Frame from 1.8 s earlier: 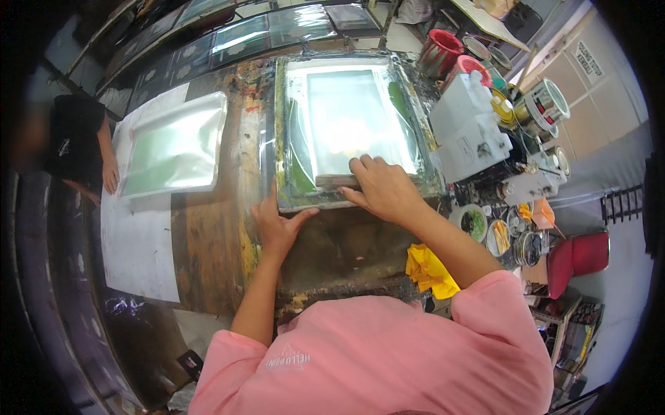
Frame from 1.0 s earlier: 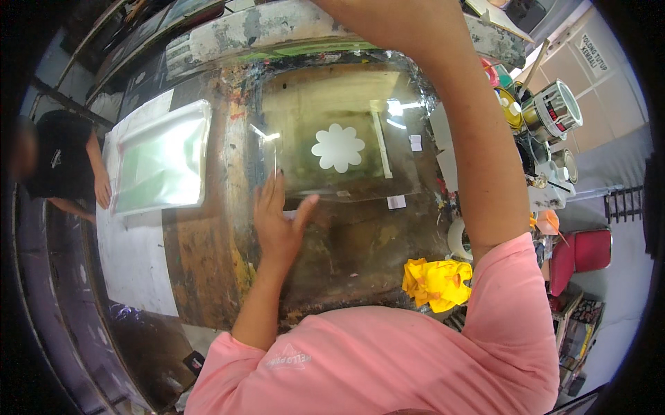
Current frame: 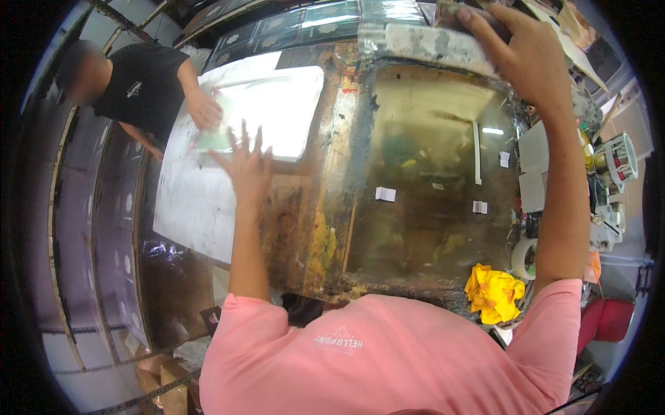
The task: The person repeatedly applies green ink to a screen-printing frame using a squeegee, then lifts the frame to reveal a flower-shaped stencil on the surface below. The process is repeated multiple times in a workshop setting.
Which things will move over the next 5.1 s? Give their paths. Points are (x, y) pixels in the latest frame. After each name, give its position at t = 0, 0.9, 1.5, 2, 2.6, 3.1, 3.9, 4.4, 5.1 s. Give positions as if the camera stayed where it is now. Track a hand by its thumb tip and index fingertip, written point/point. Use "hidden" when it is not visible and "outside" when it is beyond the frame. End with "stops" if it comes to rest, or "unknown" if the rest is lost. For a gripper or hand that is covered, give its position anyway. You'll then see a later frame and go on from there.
ink-stained screen-printing frame: (452, 41) (459, 48) (452, 55) (451, 69) (441, 138) (441, 138) (461, 113) (466, 46) (445, 45)
wooden squeegee: (465, 17) hidden hidden hidden (443, 187) (435, 71) (464, 133) (468, 87) (467, 17)
clear plastic sheet: hidden (401, 132) (434, 151) (448, 157) hidden hidden hidden (460, 141) (274, 115)
left hand: (264, 147)/(252, 126) (425, 193)/(409, 151) (478, 238)/(471, 178) (421, 139)/(382, 101) (394, 218)/(367, 173) (398, 220)/(365, 168) (400, 164)/(354, 122) (402, 198)/(372, 161) (228, 151)/(212, 141)
right hand: (465, 15)/(496, 38) (458, 12)/(491, 29) outside/(489, 7) (460, 36)/(487, 40) (427, 194)/(434, 177) (424, 76)/(433, 71) (457, 138)/(475, 127) (469, 3)/(492, 23) (472, 16)/(492, 27)

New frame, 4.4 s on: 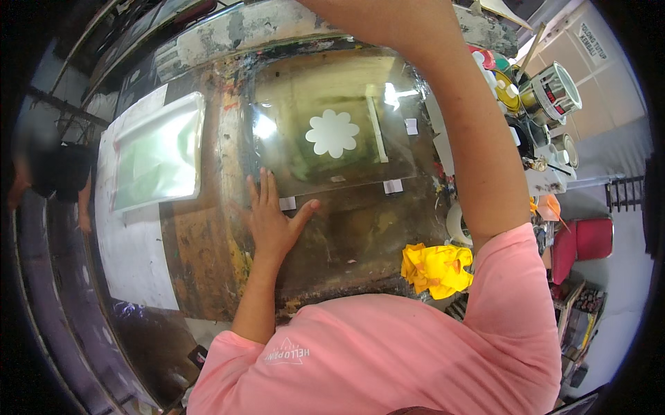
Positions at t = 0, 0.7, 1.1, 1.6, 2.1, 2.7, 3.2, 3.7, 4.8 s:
ink-stained screen-printing frame: (317, 23) (302, 28) (319, 29) (312, 38) (330, 36) (311, 29) (324, 27) (336, 113) (336, 113)
wooden squeegee: (318, 71) outside outside (300, 0) (283, 13) hidden hidden (341, 187) (336, 134)
clear plastic sheet: (332, 133) (145, 173) (118, 180) (83, 342) (83, 342) (83, 342) (83, 342) (83, 342) hidden
clear plastic sheet: hidden hidden hidden hidden (288, 136) (328, 139) (327, 137) hidden hidden
left hand: (308, 200)/(267, 172) (138, 205)/(124, 200) (135, 207)/(116, 217) (165, 171)/(165, 164) (360, 207)/(333, 153) (398, 212)/(376, 157) (359, 176)/(326, 134) (310, 215)/(266, 183) (312, 215)/(263, 179)
right hand: outside outside outside (296, 4)/outside (287, 0)/(337, 2) outside outside (335, 199)/(345, 181) (328, 152)/(342, 138)

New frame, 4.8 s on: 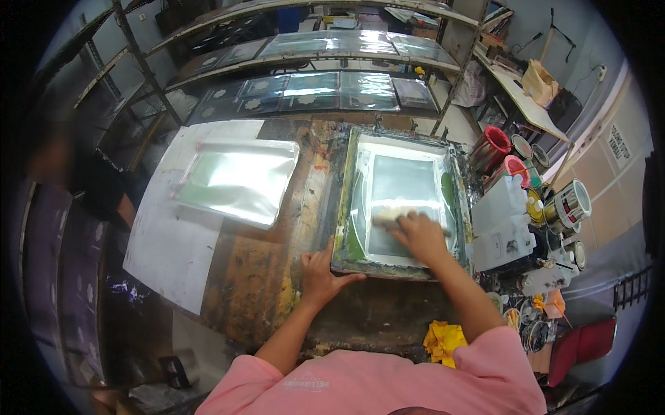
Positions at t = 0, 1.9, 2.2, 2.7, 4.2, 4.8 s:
ink-stained screen-printing frame: (400, 199) (413, 142) (412, 141) (411, 135) (413, 136) (402, 209)
wooden squeegee: (400, 220) (426, 121) (427, 121) (424, 109) hidden (396, 262)
clear plastic sheet: hidden (207, 189) (202, 202) (202, 202) hidden hidden
clear plastic sheet: hidden hidden hidden (241, 180) (392, 220) hidden
left hand: (362, 279)/(331, 237) (193, 219)/(172, 218) (232, 214)/(213, 194) (248, 190)/(248, 186) (428, 279)/(417, 236) (357, 277)/(330, 237)
right hand: (390, 232)/(403, 224) (429, 124)/(447, 110) (431, 124)/(448, 111) (426, 117)/(442, 106) (428, 110)/(448, 116) (390, 270)/(398, 261)

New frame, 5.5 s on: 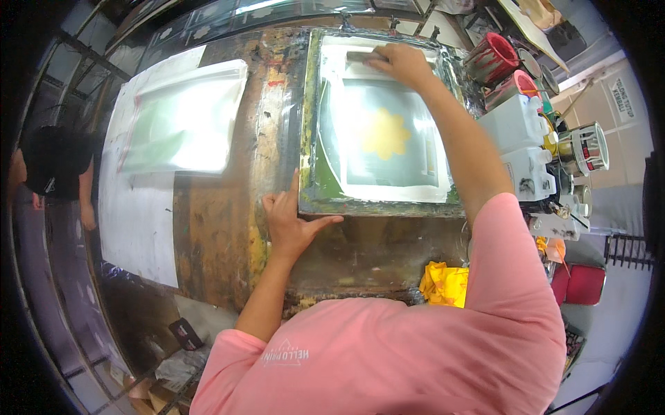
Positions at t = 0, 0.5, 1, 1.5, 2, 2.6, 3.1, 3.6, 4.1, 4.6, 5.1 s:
ink-stained screen-printing frame: (380, 124) (380, 124) (411, 61) (413, 21) (399, 29) (397, 28) (391, 38) (409, 34) (393, 26) (392, 24) (392, 97)
wooden squeegee: (374, 57) (386, 182) (422, 25) outside outside outside (425, 4) outside (417, 35) (415, 78) (411, 116)
clear plastic sheet: hidden hidden (388, 141) (380, 136) (350, 126) (148, 161) (90, 235) (90, 235) hidden hidden hidden
clear plastic sheet: hidden hidden hidden hidden hidden hidden (176, 128) (330, 126) (381, 143) (379, 146) (379, 187)
left hand: (342, 222)/(296, 170) (339, 209)/(294, 165) (344, 179)/(294, 127) (344, 197)/(292, 162) (271, 143)/(250, 123) (153, 176)/(126, 173) (197, 142)/(195, 136) (377, 204)/(357, 149) (425, 234)/(414, 172) (428, 235)/(419, 174) (332, 159)/(294, 118)
right hand: (366, 61)/(375, 52) (378, 190)/(398, 177) (420, 27)/(447, 31) outside outside outside (428, 7)/outside outside/(450, 6) outside outside (391, 116)/(420, 63)

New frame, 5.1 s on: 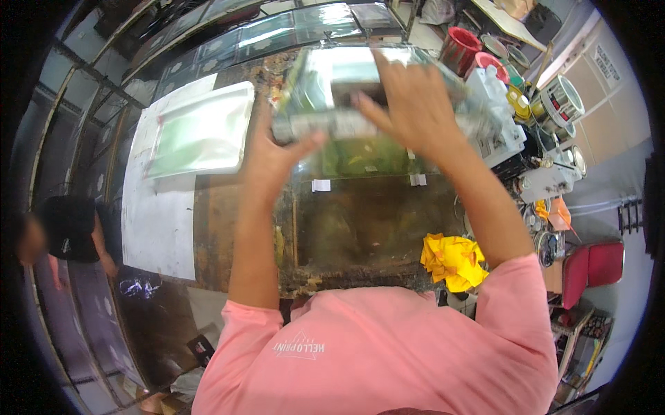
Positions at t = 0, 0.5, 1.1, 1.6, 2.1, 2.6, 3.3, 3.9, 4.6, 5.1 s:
ink-stained screen-printing frame: (369, 93) (370, 121) (370, 121) (373, 109) (363, 36) (355, 32) (351, 44) (350, 34) (361, 37) (361, 39)
wooden squeegee: (374, 95) (377, 159) (359, 74) (370, 148) (353, 1) outside (362, 11) (354, 2) hidden hidden
clear plastic sheet: (364, 161) (364, 161) (364, 161) (364, 161) (364, 161) (320, 109) (165, 175) (126, 258) (126, 258) hidden
clear plastic sheet: hidden hidden hidden hidden hidden hidden hidden (199, 134) (362, 134) (364, 135)
left hand: (320, 137)/(292, 116) (339, 207)/(303, 169) (340, 207)/(299, 166) (332, 171)/(298, 146) (342, 196)/(306, 166) (262, 148)/(246, 131) (200, 173)/(186, 157) (228, 141)/(229, 136) (424, 207)/(406, 158) (426, 207)/(406, 158)
right hand: (358, 97)/(374, 56) (361, 173)/(371, 157) (348, 81)/(359, 75) (367, 152)/(382, 138) (351, 2)/(379, 2) outside (360, 12)/(388, 12) (353, 5)/outside outside outside

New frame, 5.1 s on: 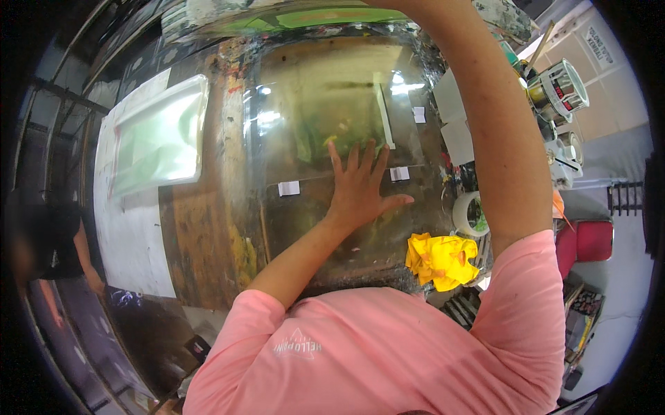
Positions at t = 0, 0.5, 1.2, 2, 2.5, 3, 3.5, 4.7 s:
ink-stained screen-printing frame: (322, 12) (323, 35) (340, 105) (340, 105) (350, 90) (332, 3) (317, 7) (306, 8)
wooden squeegee: hidden hidden (352, 138) (336, 99) (343, 117) (325, 47) outside outside
clear plastic sheet: (335, 124) (327, 127) (327, 127) (327, 127) (327, 127) (338, 118) (274, 119) (141, 318)
left hand: (409, 202)/(385, 148) (325, 138)/(275, 109) (313, 209)/(271, 171) (312, 205)/(266, 167) (279, 156)/(241, 130) (313, 195)/(269, 163) (192, 157)/(179, 144) (185, 169)/(177, 159)
right hand: outside (309, 4)/outside (333, 154)/(338, 133) (329, 111)/(338, 97) (330, 127)/(351, 106) outside outside outside

